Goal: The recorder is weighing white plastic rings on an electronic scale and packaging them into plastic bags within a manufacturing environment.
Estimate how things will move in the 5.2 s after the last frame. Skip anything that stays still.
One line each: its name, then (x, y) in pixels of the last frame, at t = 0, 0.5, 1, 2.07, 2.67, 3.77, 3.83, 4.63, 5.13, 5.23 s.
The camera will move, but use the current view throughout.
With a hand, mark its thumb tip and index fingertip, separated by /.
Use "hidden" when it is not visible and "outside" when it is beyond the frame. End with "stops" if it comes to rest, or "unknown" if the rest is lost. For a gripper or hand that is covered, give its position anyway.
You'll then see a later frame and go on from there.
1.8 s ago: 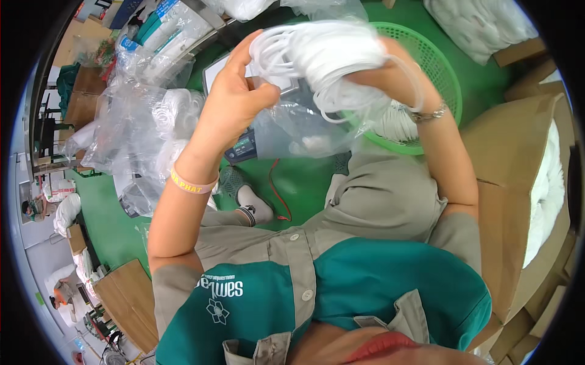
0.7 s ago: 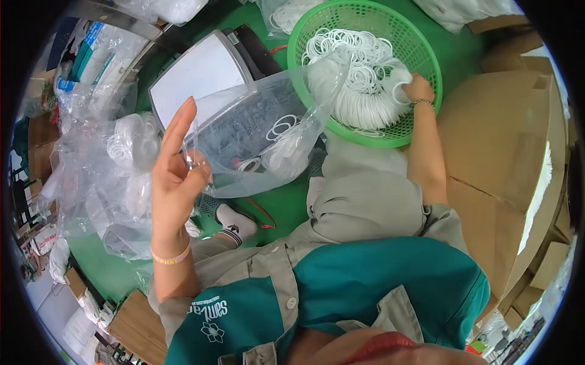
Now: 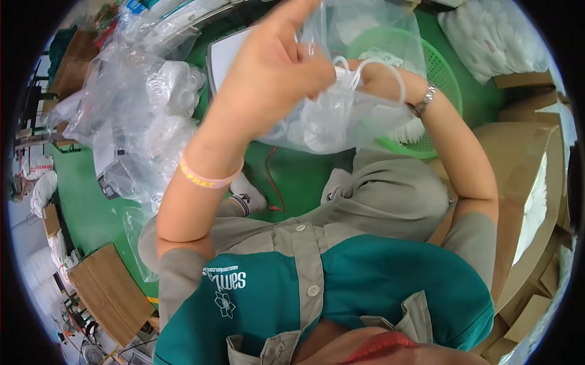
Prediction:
clear plastic bag: (343, 91) (225, 53) (233, 42) (254, 49) (270, 33) (208, 72) stops
bunch of white plastic rings: hidden hidden hidden hidden (266, 56) outside outside (248, 74) (180, 85) (177, 89)
white plastic ring: hidden hidden hidden hidden hidden hidden hidden (284, 67) (314, 4) (301, 16)
left hand: (328, 60)/(318, 8) (164, 12)/outside (175, 9)/outside (232, 92)/(253, 94) (230, 81)/(243, 80) (189, 50)/(181, 40) (201, 30)/(184, 14) (231, 42)/(227, 19) (170, 89)/(171, 76) (166, 95)/(167, 81)
right hand: (348, 82)/(339, 70) outside outside (263, 62)/(266, 45) (256, 63)/(260, 52) outside outside (226, 18)/(215, 46) outside outside/(295, 4)

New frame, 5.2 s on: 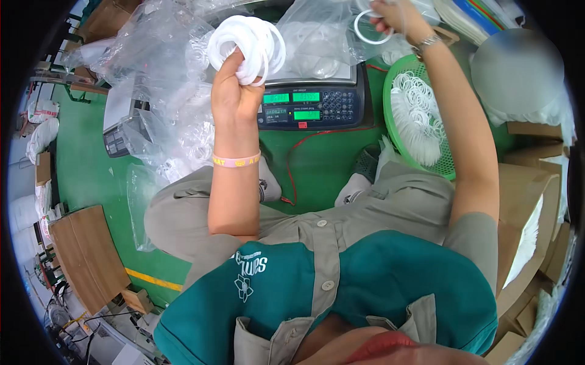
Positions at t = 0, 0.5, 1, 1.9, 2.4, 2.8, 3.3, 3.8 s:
bunch of white plastic rings: (246, 48) (237, 50) (301, 65) (313, 59) (263, 41) (268, 49) (286, 62) (383, 54)
pair of white plastic rings: hidden hidden hidden (357, 51) (389, 29) hidden hidden hidden
left hand: (236, 49)/(237, 37) (224, 54)/(228, 35) (297, 50)/(297, 36) (306, 50)/(307, 37) (257, 42)/(252, 28) (256, 47)/(249, 29) (286, 42)/(284, 23) (329, 66)/(308, 21)
right hand: (371, 4)/(371, 14) outside (331, 48)/(327, 56) (357, 18)/(359, 42) (395, 10)/(407, 29) outside/(341, 12) (317, 50)/(321, 47) (413, 46)/(405, 34)

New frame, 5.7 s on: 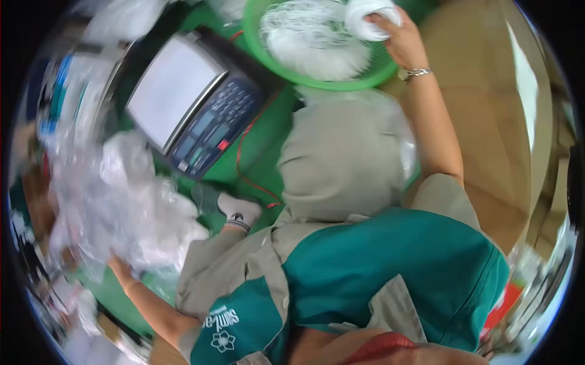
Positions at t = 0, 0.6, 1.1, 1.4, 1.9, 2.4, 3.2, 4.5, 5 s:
clear plastic bag: (393, 123) (388, 144) (398, 143) (403, 142) (386, 140) (416, 141) (188, 131) (214, 147) (225, 107)
bunch of white plastic rings: (370, 18) (386, 128) (413, 134) (419, 131) (386, 138) (447, 140) outside (240, 113) (262, 112)
left hand: (105, 242)/(109, 245) (85, 285)/(85, 286) (140, 239)/(130, 223) (135, 189)/(123, 175) (159, 183)/(150, 166) (175, 170)/(170, 150) (120, 66)/(144, 68) (201, 171)/(181, 106) (185, 164)/(175, 139)
right hand: (379, 22)/(377, 12) (393, 120)/(384, 109) (413, 120)/(408, 111) (420, 120)/(420, 106) (392, 129)/(395, 123) (450, 115)/(444, 114) outside (254, 98)/(217, 90) (334, 63)/(351, 32)

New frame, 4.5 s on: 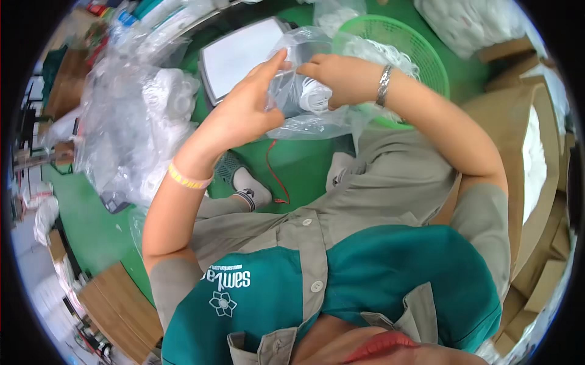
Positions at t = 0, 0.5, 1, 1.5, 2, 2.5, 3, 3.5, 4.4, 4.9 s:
clear plastic bag: (311, 91) (302, 94) (320, 94) (345, 88) (334, 91) (318, 113) (333, 85) (288, 38) (223, 48) (231, 41)
bunch of white plastic rings: (314, 95) (334, 101) (343, 89) (329, 99) hidden hidden hidden hidden hidden hidden
bunch of white plastic rings: hidden (387, 109) (395, 107) (446, 62) (334, 90) (334, 95) (333, 93) hidden hidden hidden
bunch of white plastic rings: hidden hidden hidden hidden hidden (377, 107) (453, 50) (307, 39) hidden hidden
left hand: (274, 112)/(285, 60) (258, 104)/(260, 82) (260, 96)/(276, 60) (287, 97)/(304, 44) (300, 94)/(309, 41) (258, 106)/(268, 52) (289, 82)/(305, 43) outside outside outside
right hand: (330, 90)/(307, 69) (383, 105)/(405, 86) (400, 110)/(404, 93) (447, 67)/(463, 52) (362, 92)/(346, 74) (386, 113)/(389, 96) (451, 60)/(452, 42) outside outside outside

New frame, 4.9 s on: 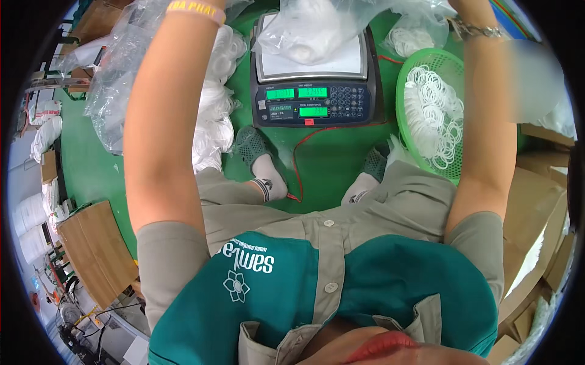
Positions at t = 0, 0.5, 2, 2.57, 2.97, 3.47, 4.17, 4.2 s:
clear plastic bag: (315, 27) (353, 22) (314, 34) stops
bunch of white plastic rings: hidden hidden (108, 53) (307, 79) (302, 80) (301, 80) (264, 53) (263, 51)
small bunch of white plastic rings: hidden hidden hidden hidden hidden (312, 41) (393, 4) (406, 5)
left hand: outside outside outside (304, 75)/(305, 70) (295, 74)/(301, 68) (297, 74)/(301, 68) (262, 43)/(271, 37) (259, 37)/(271, 31)
right hand: outside (319, 87)/(318, 81) outside (310, 55)/(292, 18) (321, 29)/(314, 25) (308, 39)/(310, 27) outside outside

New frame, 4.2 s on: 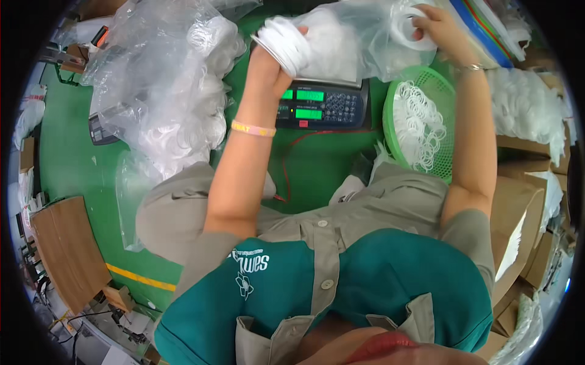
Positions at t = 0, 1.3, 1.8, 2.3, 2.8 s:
bunch of white plastic rings: (284, 45) (330, 48) (224, 54) (220, 55) hidden
left hand: (284, 31)/(295, 28) outside (224, 36)/(229, 23) (216, 38)/(224, 25) unknown
right hand: (412, 20)/(406, 14) (409, 21)/(398, 23) (322, 59)/(328, 49) (328, 27)/(328, 29) (333, 34)/(336, 35)

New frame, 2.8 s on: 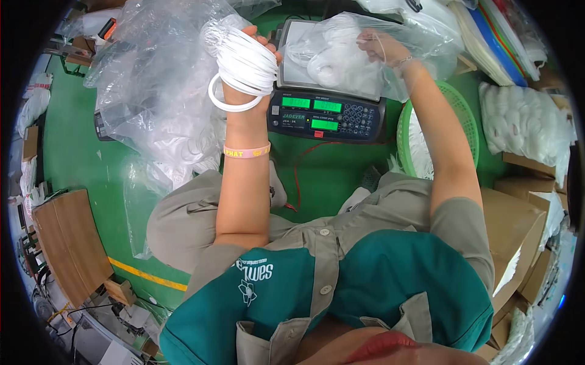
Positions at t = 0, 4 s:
clear plastic bag: (356, 55) (155, 108)

